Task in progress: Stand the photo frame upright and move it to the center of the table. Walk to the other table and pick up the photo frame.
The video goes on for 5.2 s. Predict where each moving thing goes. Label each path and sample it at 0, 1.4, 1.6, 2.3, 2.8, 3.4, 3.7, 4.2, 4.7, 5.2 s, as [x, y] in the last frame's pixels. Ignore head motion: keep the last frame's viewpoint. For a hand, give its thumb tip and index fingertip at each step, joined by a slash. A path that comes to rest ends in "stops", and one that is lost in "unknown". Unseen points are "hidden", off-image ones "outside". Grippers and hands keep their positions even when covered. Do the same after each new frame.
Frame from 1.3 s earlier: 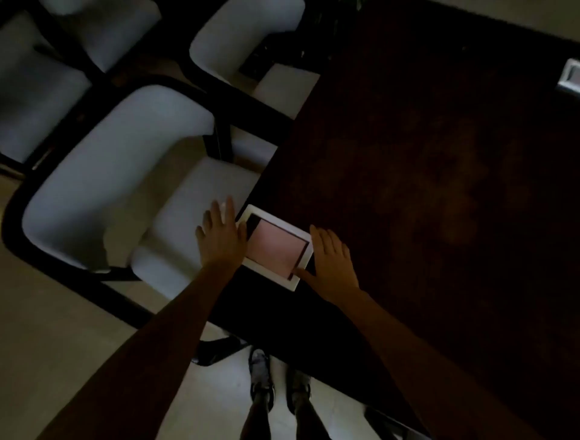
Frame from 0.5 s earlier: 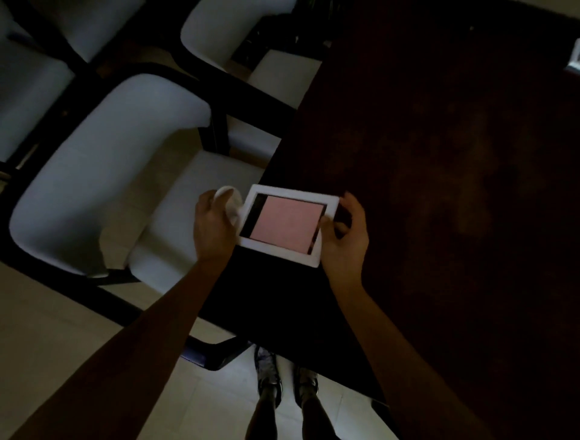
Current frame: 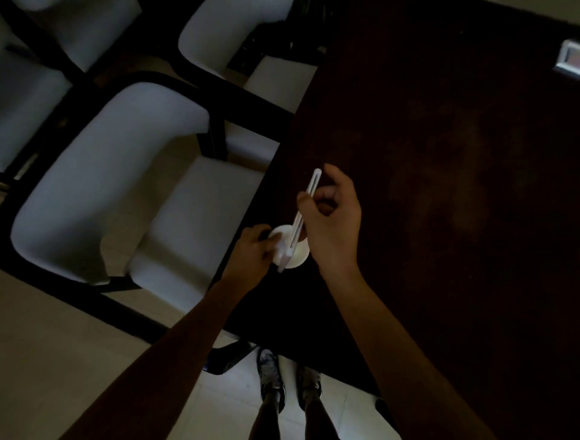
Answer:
white photo frame with pink insert and round base: [299, 222] [359, 249] [384, 260] [468, 290] [493, 292] [497, 279] [502, 280] [534, 294] stops
left hand: [274, 253]/[273, 247] [332, 291]/[334, 265] [352, 305]/[357, 275] [433, 330]/[439, 301] [461, 327]/[464, 301] [462, 322]/[466, 286] [462, 312]/[468, 280] outside outside unknown
right hand: [301, 193]/[323, 162] [349, 282]/[353, 261] [375, 294]/[378, 271] [458, 324]/[462, 300] [482, 325]/[485, 300] [487, 314]/[490, 288] [508, 315]/[502, 288] outside unknown

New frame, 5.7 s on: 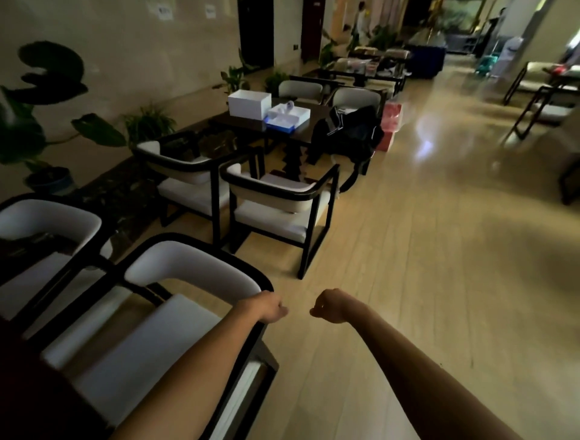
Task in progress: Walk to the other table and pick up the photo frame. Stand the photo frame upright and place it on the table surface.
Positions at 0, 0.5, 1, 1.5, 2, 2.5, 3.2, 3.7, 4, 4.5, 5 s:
left hand: [286, 307]/[276, 313] [289, 233]/[283, 241] [274, 203]/[271, 209] [237, 180]/[233, 188] [187, 162]/[186, 170] [121, 162]/[123, 169] [42, 175]/[44, 184] outside outside outside outside
right hand: [311, 308]/[321, 310] [302, 238]/[308, 242] [277, 201]/[280, 205] [242, 173]/[245, 177] [191, 153]/[194, 156] [124, 157]/[128, 161] [40, 169]/[50, 169] outside outside outside outside

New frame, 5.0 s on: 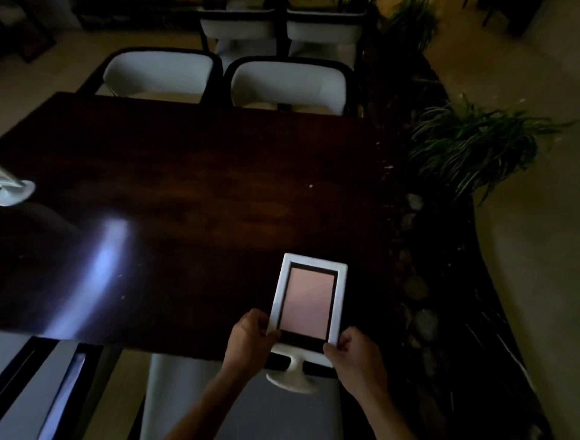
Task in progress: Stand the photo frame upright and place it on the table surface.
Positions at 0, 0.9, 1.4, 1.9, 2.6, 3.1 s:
white photo frame with pink insert and round base: [307, 307] [315, 312] [316, 314] [319, 259] [319, 193] [319, 188]
left hand: [276, 330]/[268, 325] [284, 317]/[277, 310] [289, 366]/[285, 332] [296, 303]/[300, 282] [304, 237]/[296, 216] [298, 232]/[293, 214]
right hand: [324, 342]/[335, 350] [329, 322]/[340, 319] [308, 362]/[322, 344] [311, 300]/[321, 279] [318, 237]/[322, 225] [321, 232]/[321, 220]

